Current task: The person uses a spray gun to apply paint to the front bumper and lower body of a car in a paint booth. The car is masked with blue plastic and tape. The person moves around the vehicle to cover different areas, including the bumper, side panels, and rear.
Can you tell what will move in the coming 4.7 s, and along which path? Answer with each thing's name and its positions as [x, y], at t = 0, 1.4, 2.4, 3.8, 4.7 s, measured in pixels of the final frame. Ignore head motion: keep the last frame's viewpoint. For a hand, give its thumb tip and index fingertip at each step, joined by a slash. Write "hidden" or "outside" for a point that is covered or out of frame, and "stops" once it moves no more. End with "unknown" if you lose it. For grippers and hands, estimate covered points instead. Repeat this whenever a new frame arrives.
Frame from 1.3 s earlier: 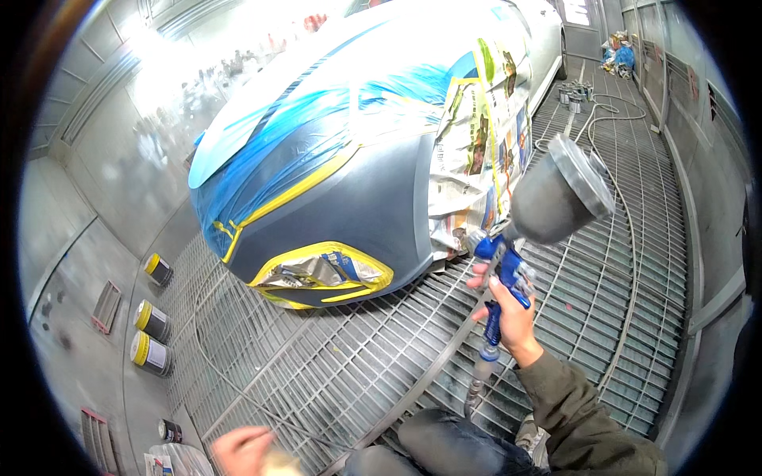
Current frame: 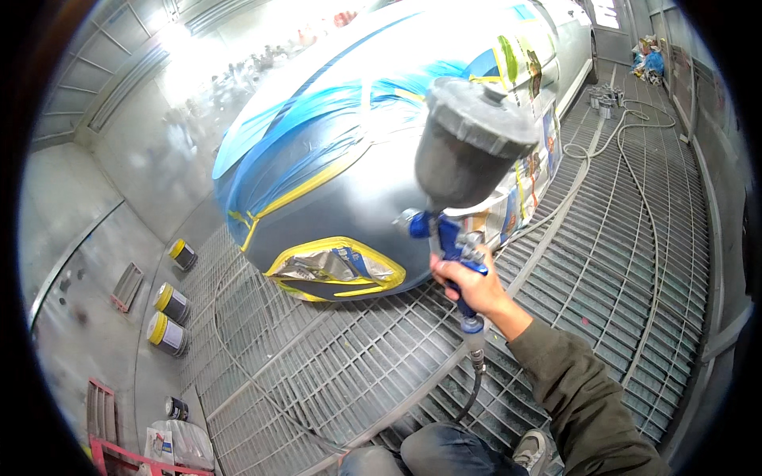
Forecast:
blue spray gun with grey cup: [439, 226] [496, 272] [442, 325] [468, 314] [494, 243]
grey air hose: [462, 414] [400, 442] [357, 462] [343, 448] [395, 422]
left hand: [376, 450]/[377, 443] [342, 460]/[340, 455] outside/[304, 469] [260, 457]/[257, 450] [311, 430]/[302, 421]
right hand: [438, 265]/[434, 263] [479, 297]/[490, 274] [433, 346]/[428, 338] [456, 328]/[455, 325] [481, 256]/[475, 243]

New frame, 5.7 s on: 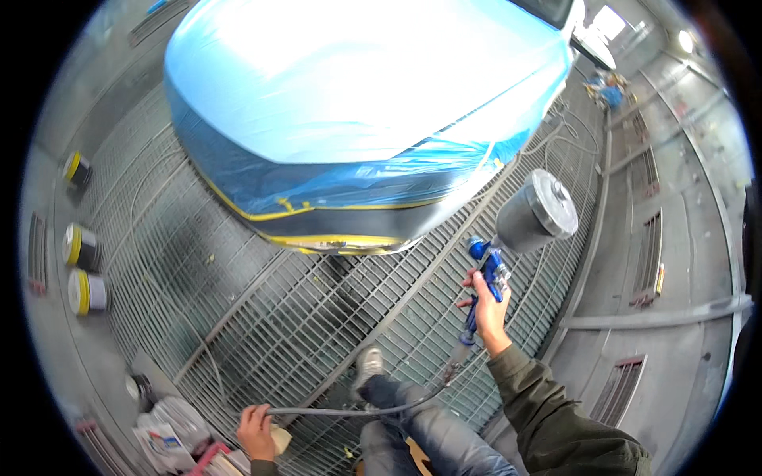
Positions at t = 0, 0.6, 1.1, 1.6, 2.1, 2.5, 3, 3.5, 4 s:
blue spray gun with grey cup: [492, 258] [459, 254] [307, 255] [224, 256] [368, 296] [413, 300] [306, 290] [319, 298] [326, 285]
grey air hose: [355, 413] [337, 413] [221, 401] [198, 397] [269, 376] [290, 346] [269, 349] [242, 340] [251, 339]
pale yellow tack cloth: [280, 440] [250, 417] [162, 392] [150, 379] [217, 359] [216, 355] [215, 351] [214, 347] [222, 350]
left hand: [268, 419]/[264, 409] [252, 396]/[252, 385] [166, 374]/[167, 364] [150, 363]/[152, 357] [227, 348]/[229, 338] [246, 326]/[247, 318] [238, 338]/[239, 333] [222, 332]/[221, 326] [234, 334]/[233, 328]
right hand: [477, 274]/[474, 270] [443, 272]/[444, 279] [287, 276]/[312, 255] [212, 273]/[228, 255] [352, 308]/[353, 307] [391, 303]/[410, 294] [295, 301]/[299, 289] [306, 305]/[306, 298] [314, 297]/[325, 282]

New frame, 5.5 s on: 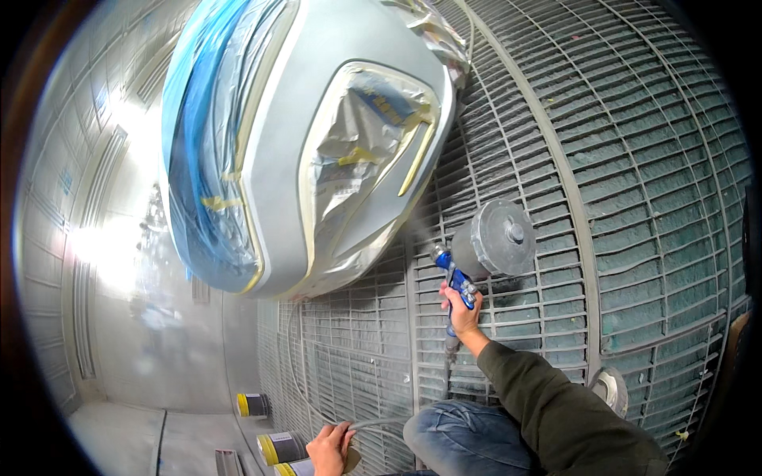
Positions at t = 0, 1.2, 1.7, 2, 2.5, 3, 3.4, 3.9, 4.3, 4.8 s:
blue spray gun with grey cup: [455, 271] [522, 133] [461, 204] [502, 128] [403, 192] [363, 271] [452, 68] [504, 91] [403, 115] [279, 243]
grey air hose: [381, 421] [451, 369] [516, 384] [502, 369] [491, 392] [465, 395] [427, 404] [441, 392] [462, 419] [361, 455]
pale yellow tack cloth: [351, 459] [382, 431] [417, 423] [399, 429] [389, 438] [377, 447] [338, 439] [343, 446] [299, 468] outside
left hand: [356, 432]/[350, 426] [373, 403]/[370, 389] [430, 395]/[426, 382] [406, 396]/[400, 385] [396, 406]/[389, 396] [373, 416]/[370, 407] [321, 416]/[317, 406] [323, 425]/[317, 416] [363, 419]/[354, 410] [342, 442]/[330, 431]
right hand: [448, 289]/[443, 285] [514, 148]/[508, 154] [480, 228]/[473, 224] [513, 158]/[510, 126] [434, 221]/[414, 178] [394, 291]/[369, 264] [457, 103]/[428, 100] [499, 115]/[494, 111] [436, 166]/[425, 155] [299, 283]/[302, 259]

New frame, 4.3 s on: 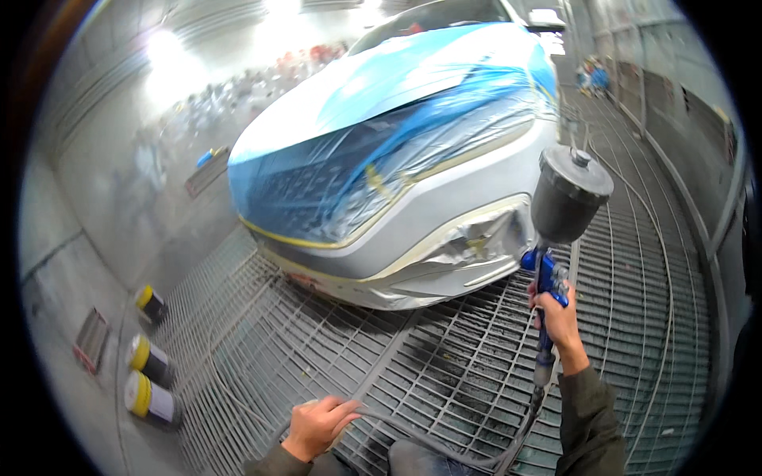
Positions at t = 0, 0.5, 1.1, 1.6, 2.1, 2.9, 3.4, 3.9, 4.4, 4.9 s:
blue spray gun with grey cup: [544, 262] [437, 267] [414, 232] [395, 190] [283, 267] [237, 244] [227, 240] [253, 264] [264, 281] [282, 302]
grey air hose: [446, 451] [348, 442] [140, 378] [157, 268] [151, 296] [175, 298] [199, 308] [203, 319] [207, 326] [220, 338]
pale yellow tack cloth: [248, 426] [176, 408] [116, 381] [131, 281] [138, 272] [161, 279] [174, 295] [186, 320] hidden hidden
left hand: [358, 419]/[356, 408] [316, 428]/[308, 412] [131, 371]/[130, 367] [151, 281]/[158, 278] [150, 275]/[156, 272] [167, 275]/[171, 268] [177, 286]/[179, 282] [193, 315]/[194, 311] [200, 322]/[202, 317] [211, 327]/[213, 322]
right hand: [539, 300]/[534, 288] [439, 304]/[433, 286] [387, 266]/[404, 255] [366, 222]/[396, 202] [262, 285]/[274, 281] [227, 256]/[239, 245] [223, 251]/[231, 236] [249, 274]/[250, 270] [260, 291]/[261, 290] [276, 309]/[277, 308]

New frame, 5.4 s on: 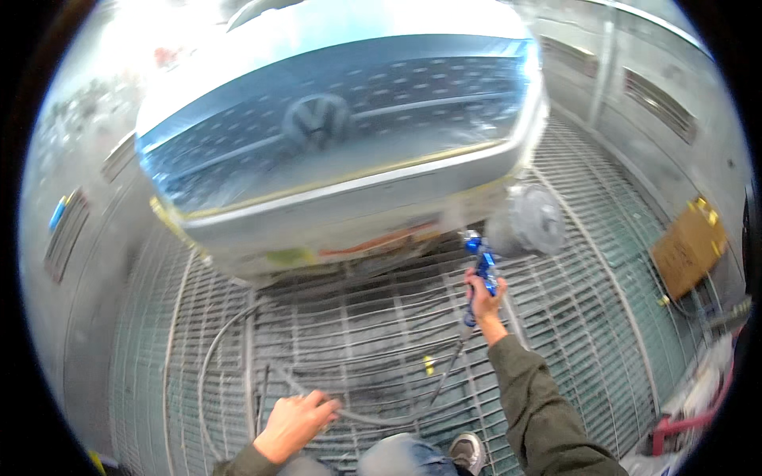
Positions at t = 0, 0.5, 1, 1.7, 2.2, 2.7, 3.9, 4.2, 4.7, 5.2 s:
blue spray gun with grey cup: [485, 255] [558, 199] [502, 205] [233, 251] [202, 287] [473, 298] [489, 301] stops
grey air hose: [387, 421] [428, 403] [416, 426] [306, 426] [296, 467] [196, 395] stops
pale yellow tack cloth: hidden [318, 423] [299, 432] [219, 461] [206, 473] [280, 345] [288, 277] stops
left hand: [336, 419]/[337, 409] [345, 404]/[343, 394] [322, 411]/[324, 399] [218, 439]/[213, 429] [213, 453]/[212, 442] [270, 301]/[278, 320] [269, 243]/[272, 255] stops
right hand: [470, 278]/[470, 274] [550, 217]/[551, 208] [497, 233]/[493, 230] [247, 279]/[238, 242] [221, 315]/[212, 276] [451, 331]/[468, 294] [466, 345]/[488, 304] [465, 348]/[490, 306] [461, 344]/[483, 303] [461, 346]/[484, 303]

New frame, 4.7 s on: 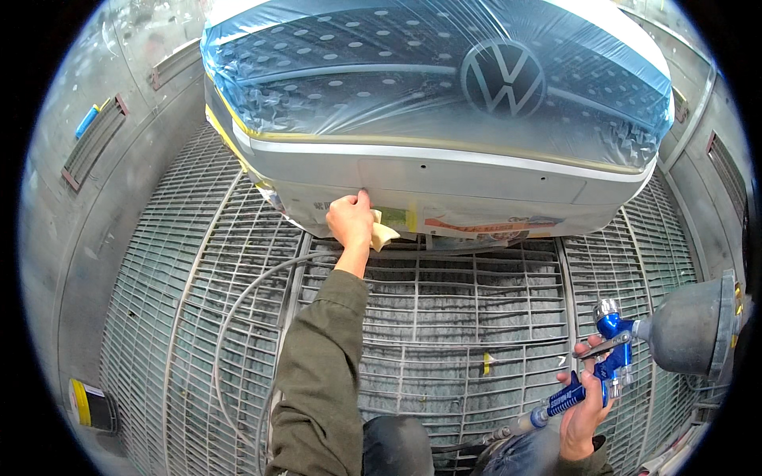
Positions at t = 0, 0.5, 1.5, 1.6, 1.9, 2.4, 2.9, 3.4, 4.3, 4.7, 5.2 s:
blue spray gun with grey cup: [618, 337] [619, 337] [639, 341] [639, 341] [644, 339] [599, 329] [562, 388] outside [105, 237] [69, 185] [56, 204]
grey air hose: [218, 351] [218, 351] [218, 351] [218, 351] [218, 351] [218, 351] [314, 454] [167, 449] [126, 390] [131, 354] [152, 290]
pale yellow tack cloth: [382, 233] [380, 236] [504, 289] [510, 285] [496, 323] [310, 402] hidden hidden hidden hidden hidden
left hand: [363, 192]/[365, 204] [362, 193]/[363, 206] [516, 247]/[503, 261] [524, 241]/[512, 255] [528, 276]/[513, 298] [336, 365]/[333, 377] outside unknown
right hand: [588, 376]/[610, 337] [587, 378]/[611, 339] [612, 369]/[625, 338] [613, 369]/[627, 338] [621, 366]/[634, 338] [577, 361]/[585, 332] [534, 443]/[553, 396] unknown

